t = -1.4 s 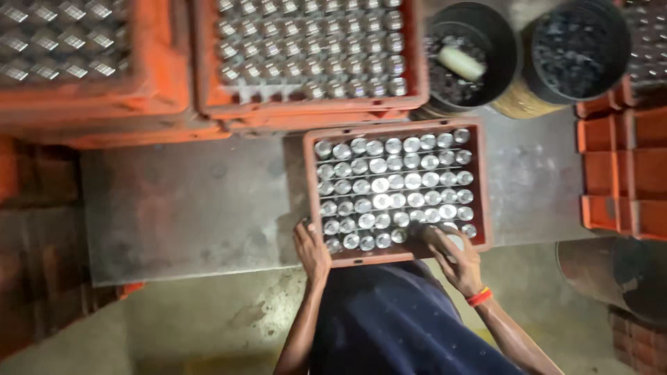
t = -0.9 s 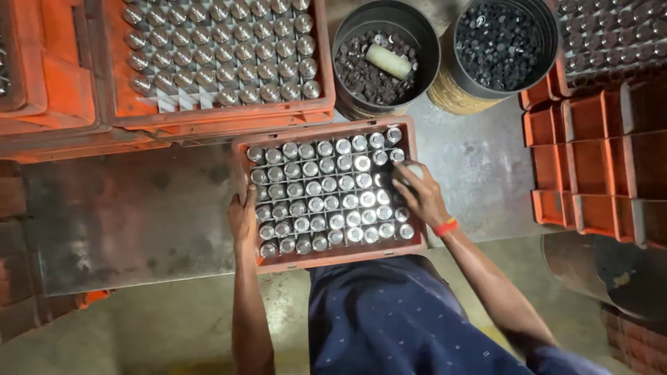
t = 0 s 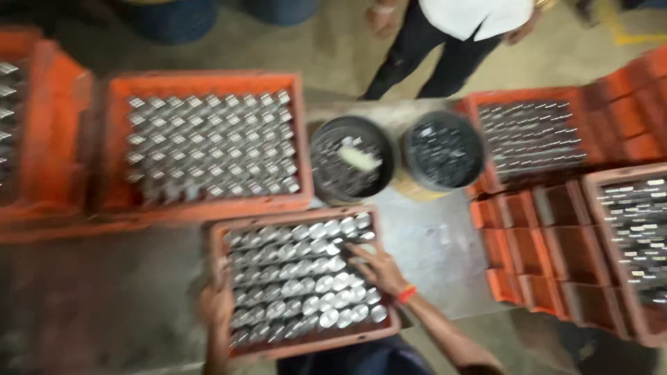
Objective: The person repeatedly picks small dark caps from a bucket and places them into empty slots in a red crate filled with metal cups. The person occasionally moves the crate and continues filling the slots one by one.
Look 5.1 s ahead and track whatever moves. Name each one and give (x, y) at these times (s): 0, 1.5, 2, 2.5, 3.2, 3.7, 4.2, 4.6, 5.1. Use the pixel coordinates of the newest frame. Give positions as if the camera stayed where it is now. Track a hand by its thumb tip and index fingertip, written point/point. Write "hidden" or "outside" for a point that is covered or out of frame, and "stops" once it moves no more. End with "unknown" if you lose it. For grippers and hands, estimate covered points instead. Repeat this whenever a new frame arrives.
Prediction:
red crate full of metal cups: (302, 281) (335, 266) (409, 277) (423, 268) (437, 268) stops
red crate of metal cups with a few empty slots: (208, 146) (208, 146) (208, 146) (208, 146) (208, 146) (228, 142) (235, 150) (245, 227) (240, 306)
cream plastic cylinder: (366, 249) (351, 176) stops
right hand: (355, 260)/(352, 245) (361, 268)/(364, 268) (437, 262)/(442, 260) outside (318, 290)/(326, 256) (256, 206)/(271, 194) (277, 212)/(275, 199) (296, 301)/(300, 290) outside/(297, 363)

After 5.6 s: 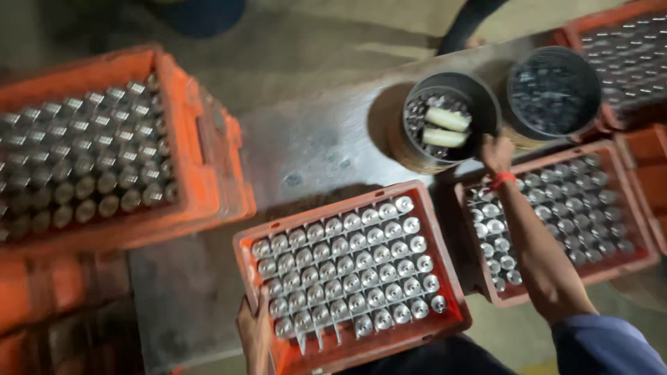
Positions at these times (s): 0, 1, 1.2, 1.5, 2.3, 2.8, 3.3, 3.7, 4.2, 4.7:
round bucket partly filled with brownish caps: (450, 119) (293, 157) stops
round bucket full of black caps: (552, 94) (483, 100) (415, 104) (377, 110) (381, 118) stops
cream plastic cylinder: (444, 138) (444, 138) (444, 138) (444, 138) (444, 138) (309, 167) (335, 144) (372, 120) stops
handful of small dark caps: hidden hidden hidden hidden (379, 107) (439, 124) (459, 264) (434, 276) (361, 322) (303, 343)
left hand: (264, 289)/(261, 291) (259, 296)/(256, 307) (259, 294)/(257, 306) (262, 294)/(260, 305) (263, 288)/(247, 291) (307, 170)/(313, 157) (323, 164)/(327, 138) (377, 138)/(373, 115) (351, 303)/(367, 288) (285, 329)/(292, 314)
right hand: (484, 124)/(498, 114) (452, 135)/(462, 135) (399, 152)/(406, 154) (372, 150)/(375, 150) (365, 100)/(364, 102) (443, 95)/(436, 107) (469, 242)/(461, 245) (440, 255)/(429, 260) (344, 330)/(346, 320) (310, 318)/(303, 304)

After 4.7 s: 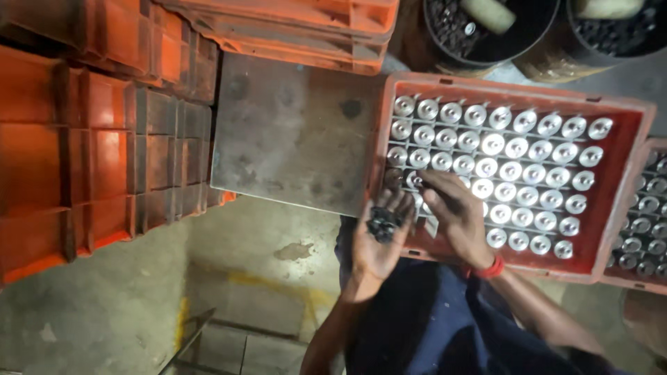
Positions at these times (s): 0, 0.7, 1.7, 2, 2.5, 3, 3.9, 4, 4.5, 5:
handful of small dark caps: (384, 224) (367, 201) (364, 194) (386, 196) (349, 189) (402, 204) (392, 184) (401, 190) (379, 187) (389, 187)
left hand: (369, 204)/(384, 193) (352, 182)/(371, 167) (349, 175)/(369, 159) (371, 178)/(383, 168) (334, 170)/(350, 155) (397, 181)/(410, 173) (378, 168)/(388, 154) (392, 167)/(394, 150) (372, 168)/(382, 166) (383, 165)/(398, 172)
right hand: (422, 202)/(419, 186) (403, 214)/(401, 192) (405, 195)/(401, 167) (419, 188)/(410, 176) (403, 177)/(395, 162) (408, 195)/(405, 179) (410, 166)/(405, 153) (409, 171)/(402, 167) (407, 119)/(400, 102) (434, 144)/(434, 129)

